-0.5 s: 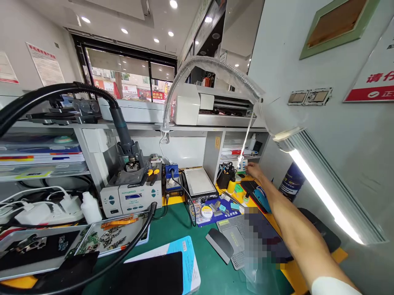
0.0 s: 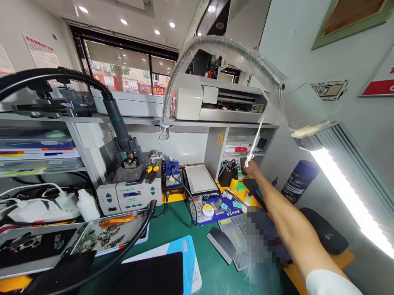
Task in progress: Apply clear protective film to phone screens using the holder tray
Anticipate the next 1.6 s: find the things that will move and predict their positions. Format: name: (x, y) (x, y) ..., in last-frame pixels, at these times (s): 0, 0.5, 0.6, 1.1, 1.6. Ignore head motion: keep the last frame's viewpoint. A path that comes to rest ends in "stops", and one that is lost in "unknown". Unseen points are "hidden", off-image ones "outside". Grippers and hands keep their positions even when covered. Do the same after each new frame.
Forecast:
black smartphone: (148, 276) (148, 276) (148, 276) (146, 281) (156, 270)

